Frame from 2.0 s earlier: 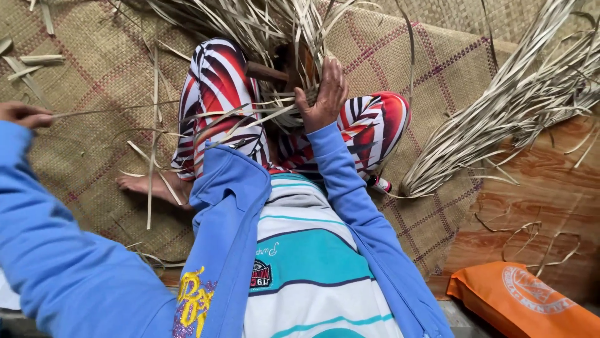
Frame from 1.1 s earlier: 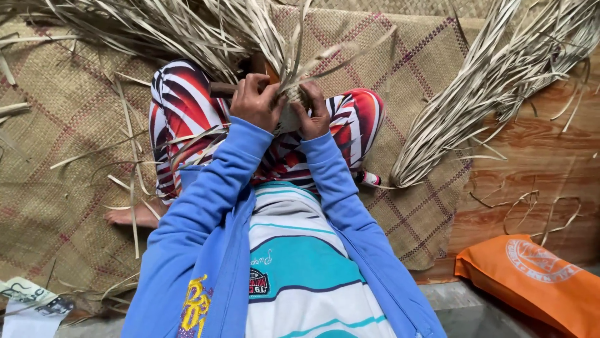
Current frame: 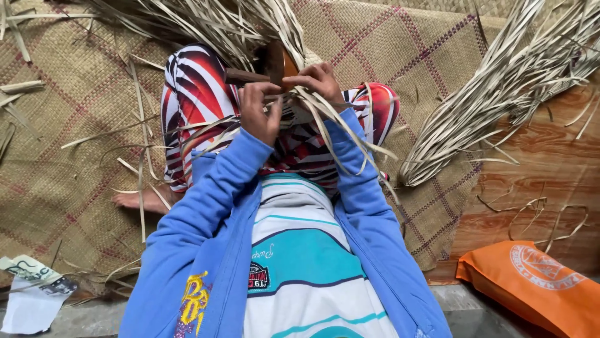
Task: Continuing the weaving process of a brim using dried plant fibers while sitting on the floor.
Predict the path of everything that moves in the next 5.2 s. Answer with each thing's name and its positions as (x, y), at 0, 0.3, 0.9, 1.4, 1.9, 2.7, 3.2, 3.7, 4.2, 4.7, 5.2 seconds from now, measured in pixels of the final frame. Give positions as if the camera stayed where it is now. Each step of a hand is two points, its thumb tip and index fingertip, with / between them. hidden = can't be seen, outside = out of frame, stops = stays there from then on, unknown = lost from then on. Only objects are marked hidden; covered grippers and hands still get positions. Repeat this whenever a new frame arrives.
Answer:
partly woven straw hat with long fiber ends on a wooden form: (289, 80) (295, 80) (292, 81) (294, 83) (296, 83) (292, 86) (290, 90) (292, 89) (291, 90) (289, 93) (287, 91)
left hand: (281, 100)/(280, 92) (284, 97)/(278, 88) (286, 100)/(284, 89) (288, 98)/(286, 88) (287, 96)/(290, 86) (287, 98)/(290, 86) (289, 96)/(288, 83) (290, 90)/(284, 77) (273, 28)/(268, 29) (266, 75)/(243, 53) (292, 98)/(270, 84)
right hand: (284, 101)/(285, 80) (293, 108)/(290, 102) (293, 95)/(291, 89) (296, 100)/(293, 91) (303, 110)/(298, 101) (298, 96)/(296, 88) (293, 121)/(299, 111) (549, 244)/(557, 238) (458, 161)/(500, 191) (312, 98)/(313, 93) (303, 94)/(301, 87)

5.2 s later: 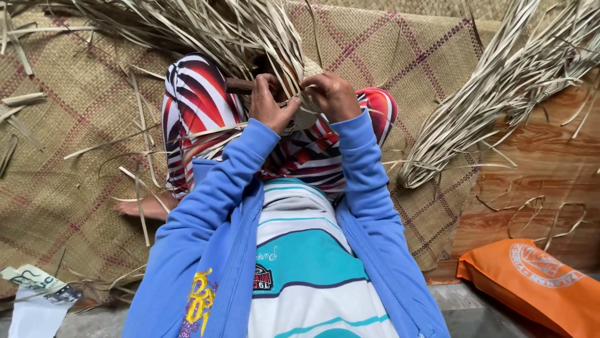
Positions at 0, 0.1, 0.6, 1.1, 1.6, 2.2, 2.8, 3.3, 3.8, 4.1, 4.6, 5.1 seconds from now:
partly woven straw hat with long fiber ends on a wooden form: (291, 88) (292, 86) (292, 91) (297, 93) (290, 91) (292, 92) (291, 92) (278, 88) (286, 80) (283, 69) (291, 77) (297, 88)
left hand: (296, 95)/(274, 82) (298, 100)/(275, 81) (295, 96)/(277, 83) (289, 86)/(285, 100) (284, 102)/(281, 101) (280, 103)/(277, 102) (254, 106)/(251, 102) (109, 64)/(100, 51) (115, 113)/(113, 109) (128, 116)/(126, 112) (91, 116)/(84, 110) (81, 65)/(79, 25)
right hand: (306, 91)/(305, 84) (304, 86)/(305, 82) (296, 89)/(307, 89) (233, 156)/(235, 151) (296, 97)/(294, 87) (303, 95)/(301, 89) (270, 116)/(276, 95) (260, 105)/(264, 87) (264, 97)/(270, 77) (275, 92)/(280, 72) (282, 99)/(288, 79) (285, 111)/(289, 90)

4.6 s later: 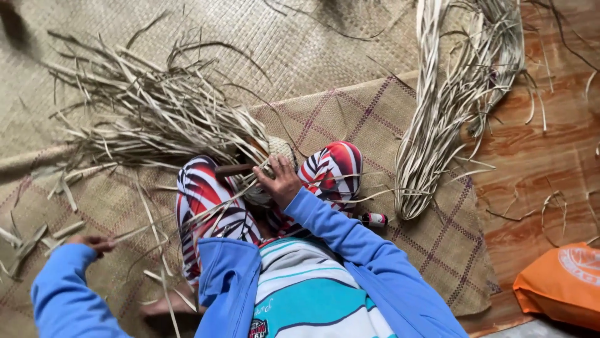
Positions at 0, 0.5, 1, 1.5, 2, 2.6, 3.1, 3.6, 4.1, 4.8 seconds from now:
left hand: (114, 244)/(110, 241) (104, 203)/(103, 177) (261, 178)/(255, 167) (261, 188)/(269, 179) (260, 178)/(251, 173) (250, 153)/(230, 141) (263, 173)/(246, 167) (263, 174)/(244, 162) (269, 178)/(239, 155) (293, 178)/(289, 176)
right hand: (255, 183)/(254, 166) (259, 190)/(256, 174) (275, 180)/(273, 169) (265, 225)/(261, 191) (272, 196)/(285, 178) (284, 172)/(289, 167) (277, 182)/(276, 177) (270, 178)/(277, 157) (271, 180)/(279, 161) (273, 172)/(269, 161)

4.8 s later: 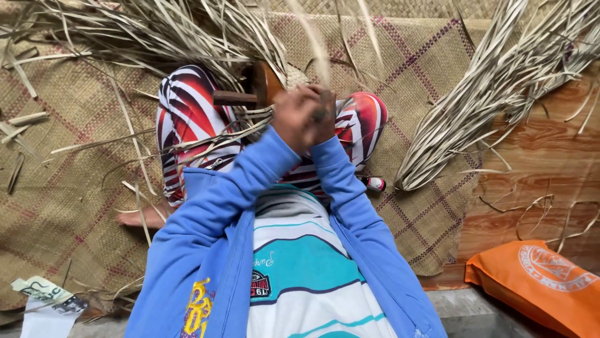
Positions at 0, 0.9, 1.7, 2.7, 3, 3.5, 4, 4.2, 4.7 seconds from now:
left hand: (321, 118)/(318, 114) (282, 99)/(281, 94) (283, 95)/(281, 91) (290, 90)/(277, 80) (291, 89)/(280, 80) (239, 29)/(232, 24) (285, 100)/(269, 92) (285, 103)/(270, 98) (281, 109)/(277, 114)
right hand: (297, 101)/(296, 86) (290, 92)/(286, 90) (290, 112)/(288, 103) (504, 185)/(504, 195) (591, 282)/outside (295, 97)/(295, 93) (287, 90)/(297, 92) (282, 95)/(289, 98) (223, 172)/(210, 159)

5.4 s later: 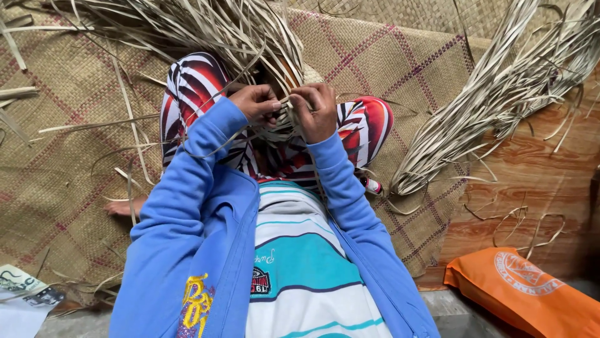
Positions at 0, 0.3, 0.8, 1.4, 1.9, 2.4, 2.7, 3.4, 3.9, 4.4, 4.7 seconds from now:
partly woven straw hat with long fiber ends on a wooden form: (290, 97) (291, 97) (289, 92) (289, 93) (286, 90) (288, 89) stops
left hand: (280, 105)/(276, 106) (276, 114)/(271, 112) (58, 123)/(42, 128) (280, 96)/(278, 91) (281, 98)/(277, 96) (278, 97)/(276, 95) (202, 54)/(202, 50) (141, 116)/(141, 113) (176, 119)/(170, 118) (97, 138)/(98, 138) (207, 94)/(217, 75)
right hand: (290, 95)/(293, 90) (277, 92)/(295, 85) (288, 87)/(303, 77) (280, 86)/(297, 79) (299, 83)/(305, 72) (279, 89)/(301, 71) (287, 86)/(305, 69) (290, 78)/(310, 64) (288, 82)/(308, 67) (290, 83)/(308, 66) (283, 84)/(303, 68)

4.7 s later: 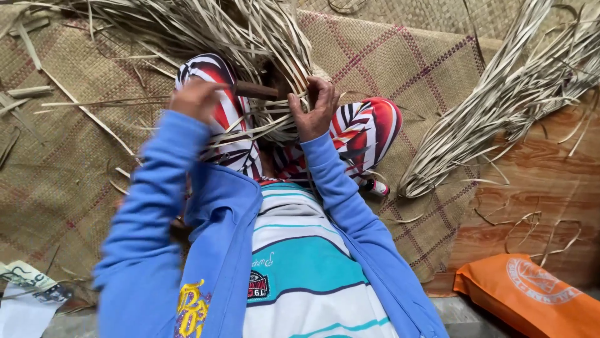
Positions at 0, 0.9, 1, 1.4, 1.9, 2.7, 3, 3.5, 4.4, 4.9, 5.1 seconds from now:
left hand: (210, 101)/(220, 83) (300, 77)/(279, 57) (309, 85)/(285, 56) (298, 88)/(300, 81) (361, 203)/(371, 180) (290, 97)/(284, 99) (295, 98)/(290, 92) (295, 98)/(296, 88) (295, 99)/(293, 89) (298, 94)/(291, 85) (302, 91)/(289, 81)
right hand: (285, 94)/(306, 78) (327, 149)/(333, 146) (310, 141)/(313, 136) (314, 116)/(316, 111) (297, 106)/(306, 80) (299, 111)/(295, 96) (299, 105)/(296, 97) (307, 112)/(303, 103) (308, 97)/(321, 85) (436, 154)/(434, 151) (541, 241)/(556, 227)

